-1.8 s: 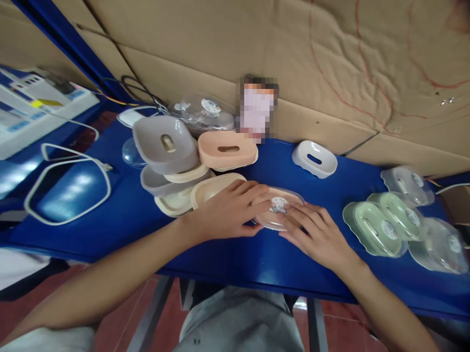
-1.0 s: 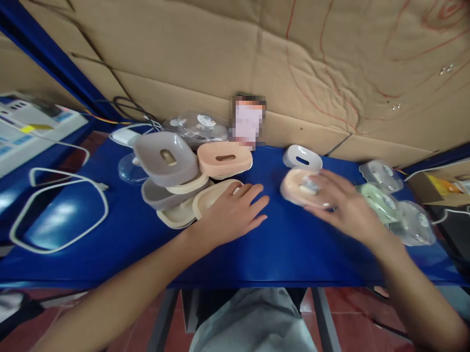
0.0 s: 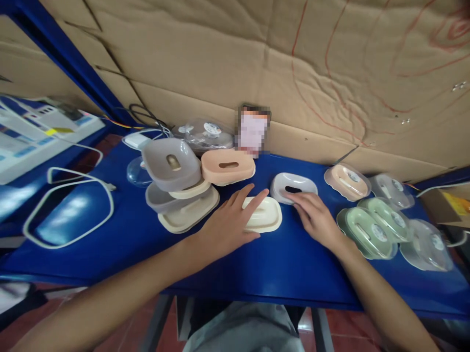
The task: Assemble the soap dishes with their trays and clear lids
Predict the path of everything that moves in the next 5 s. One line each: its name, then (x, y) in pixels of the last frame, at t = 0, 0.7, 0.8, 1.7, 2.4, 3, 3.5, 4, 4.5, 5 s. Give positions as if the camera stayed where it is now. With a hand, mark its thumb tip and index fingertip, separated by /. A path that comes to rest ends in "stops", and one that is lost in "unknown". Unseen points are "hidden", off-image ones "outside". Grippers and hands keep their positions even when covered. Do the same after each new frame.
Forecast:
pale lavender soap dish: (293, 189) (271, 210) (269, 210) (272, 217) (280, 218) (279, 214) (312, 187) stops
clear lid with sticker: (214, 133) (214, 133) (214, 133) (213, 135) (276, 211) (277, 206) (312, 181) stops
gray soap dish: (171, 163) (171, 163) (171, 163) (171, 163) (171, 163) (171, 163) (171, 163) (169, 166) (245, 240) (272, 230)
peach soap dish: (228, 165) (228, 165) (228, 165) (228, 165) (228, 165) (228, 165) (228, 165) (228, 165) (256, 190) (292, 211)
left hand: (253, 231)/(265, 192) (256, 232)/(264, 201) (257, 232)/(264, 201) (213, 149)/(216, 125) (265, 227)/(275, 203) (267, 227)/(275, 206) (199, 140)/(193, 115) (174, 203)/(175, 182) (260, 273)/(265, 254) (216, 204)/(230, 188)
right hand: (296, 206)/(284, 193) (269, 233)/(259, 212) (269, 234)/(258, 215) (269, 233)/(259, 219) (282, 231)/(279, 207) (283, 226)/(276, 208) (297, 208)/(297, 189) (268, 205)/(258, 189) (266, 208)/(259, 198) (291, 222)/(285, 211)

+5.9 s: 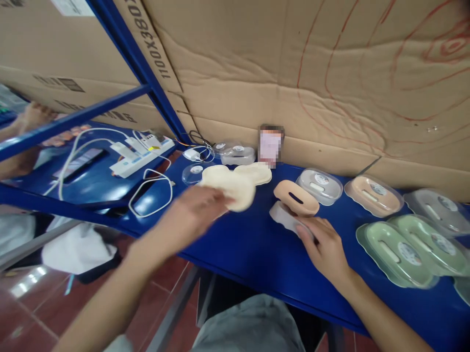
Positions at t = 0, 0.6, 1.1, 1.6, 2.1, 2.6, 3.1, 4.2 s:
gray soap dish: (288, 218) (277, 234) (272, 232) (273, 230) (276, 231) (273, 231) (275, 232) (287, 250)
clear lid with sticker: (239, 153) (239, 153) (238, 153) (241, 158) (273, 224) (273, 227) (275, 229) (287, 246)
left hand: (225, 210)/(233, 202) (262, 248)/(268, 237) (235, 163)/(236, 141) (251, 185)/(257, 169) (271, 253)/(278, 228) (262, 244)/(270, 224) (261, 244)/(270, 227) (271, 262)/(280, 247)
right hand: (298, 228)/(293, 221) (276, 257)/(268, 240) (277, 252)/(266, 239) (281, 248)/(288, 216) (283, 251)/(284, 221) (286, 249)/(283, 217) (285, 253)/(277, 224) (292, 278)/(284, 252)

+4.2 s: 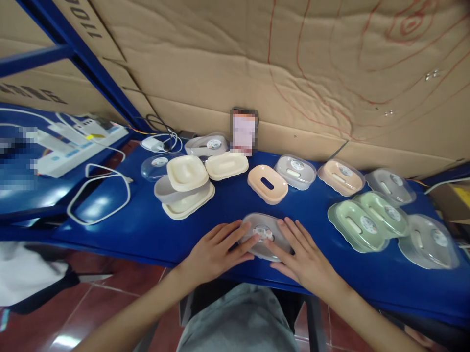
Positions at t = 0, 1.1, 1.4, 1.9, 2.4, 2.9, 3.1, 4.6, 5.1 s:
gray soap dish: (266, 238) (371, 189) (374, 186) stops
clear lid with sticker: (265, 234) (372, 184) (376, 180) stops
peach soap dish: (267, 184) (251, 223) (247, 222) (270, 203) (263, 212) (257, 209) (257, 209) (262, 207) (260, 206)
cream drip tray: (187, 172) (187, 172) (186, 172) (252, 218) hidden hidden hidden hidden hidden
clear lid with sticker: (207, 145) (207, 145) (207, 145) (207, 145) (207, 145) (210, 143) (208, 143) (263, 202) (262, 202)
left hand: (250, 252)/(259, 236) (245, 240)/(254, 229) (193, 190)/(195, 178) (271, 255)/(275, 238) (245, 226)/(252, 212) (212, 162)/(206, 136) (209, 160)/(206, 138) (249, 215)/(262, 194) (246, 217)/(259, 197)
right hand: (272, 262)/(263, 240) (358, 200)/(374, 175) (258, 245)/(246, 228) (277, 216)/(273, 211) (263, 236)/(247, 222) (265, 233)/(251, 220) (265, 232)/(252, 216) (272, 220)/(266, 199) (268, 227)/(259, 206)

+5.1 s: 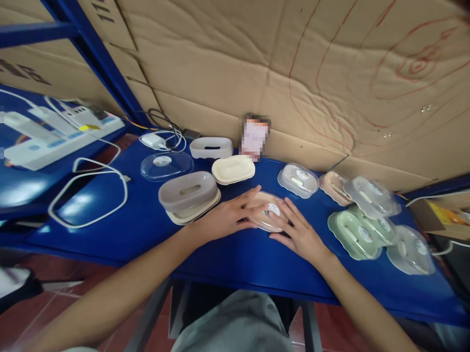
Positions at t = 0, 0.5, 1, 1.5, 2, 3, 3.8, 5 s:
peach soap dish: (267, 213) (269, 217) (274, 215) (296, 209) stops
clear lid with sticker: (269, 209) (272, 213) (277, 211) (298, 205) stops
gray soap dish: (188, 191) (188, 191) (188, 191) (194, 195) (257, 225) (248, 238) stops
clear lid with sticker: hidden hidden hidden hidden hidden (233, 170) (233, 170) (252, 235)
left hand: (255, 224)/(272, 205) (258, 232)/(271, 208) (261, 228)/(276, 209) (191, 216)/(195, 208) (229, 190)/(233, 182) (229, 261)/(239, 251) (209, 163)/(212, 152) (247, 263)/(251, 227)
right hand: (274, 234)/(271, 213) (274, 236)/(270, 212) (278, 231)/(272, 211) (289, 225)/(286, 211) (268, 247)/(257, 239) (267, 258)/(251, 254) (263, 260)/(254, 247) (265, 256)/(258, 234)

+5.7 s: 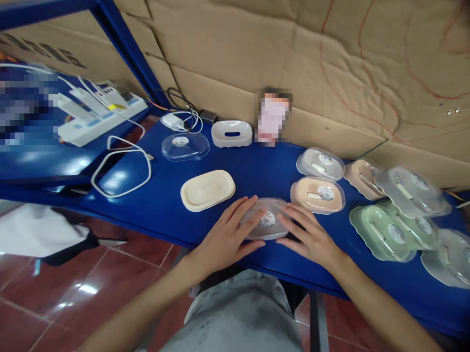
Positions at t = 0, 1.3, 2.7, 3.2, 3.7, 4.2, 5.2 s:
gray soap dish: (266, 221) (324, 174) (334, 174) stops
clear lid with sticker: (267, 217) (329, 170) (337, 168) stops
cream drip tray: (208, 190) (211, 188) (244, 207) hidden hidden hidden hidden
pale lavender soap dish: (232, 133) (232, 133) (242, 184) (259, 209) (258, 210) (260, 208) (228, 175)
clear lid with sticker: (185, 147) (185, 147) (185, 147) (185, 147) (224, 165) (261, 201) (227, 170)
left hand: (261, 242)/(268, 211) (214, 209)/(212, 192) (228, 196)/(236, 190) (244, 219)/(250, 213) (221, 179)/(223, 166) (252, 222)/(262, 210) (226, 188)/(230, 179)
right hand: (280, 240)/(278, 216) (323, 202)/(346, 176) (269, 235)/(260, 218) (269, 235)/(258, 223) (273, 233)/(267, 213) (276, 227)/(276, 203) (316, 206)/(340, 183)

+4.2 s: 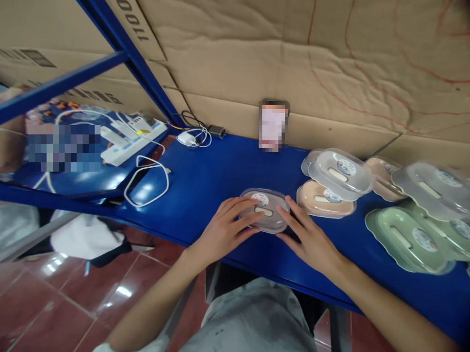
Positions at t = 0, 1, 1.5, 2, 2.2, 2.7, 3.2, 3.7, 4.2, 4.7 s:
peach soap dish: (325, 200) (325, 200) (320, 201) (279, 194) (268, 190) (264, 194) (262, 194) (270, 203) (264, 178) (256, 188)
clear lid with sticker: (328, 197) (328, 197) (323, 198) (278, 188) (266, 182) (269, 171) (267, 160) stops
gray soap dish: (339, 176) (339, 176) (332, 174) (317, 186) (311, 192) (313, 200) (312, 198) (315, 198) (313, 203) (316, 206)
clear lid with sticker: (342, 170) (342, 170) (336, 169) (318, 178) (312, 184) (316, 190) (315, 176) stops
pale lavender soap dish: (264, 213) (235, 183) (220, 159) stops
clear lid with sticker: (264, 206) (233, 178) (219, 154) stops
left hand: (256, 227)/(265, 215) (232, 195)/(235, 186) (299, 217)/(303, 199) (276, 212)/(281, 192) (270, 206)/(269, 186) (271, 186)/(274, 172) (266, 212)/(274, 201) (278, 218)/(280, 210) (275, 194)/(280, 185) (245, 161)/(247, 147)
right hand: (282, 232)/(278, 207) (321, 209)/(340, 185) (336, 195)/(354, 171) (324, 204)/(337, 178) (318, 208)/(328, 184) (329, 201)/(334, 187) (304, 215)/(300, 199) (315, 210)/(306, 196) (327, 203)/(317, 193) (323, 166)/(323, 151)

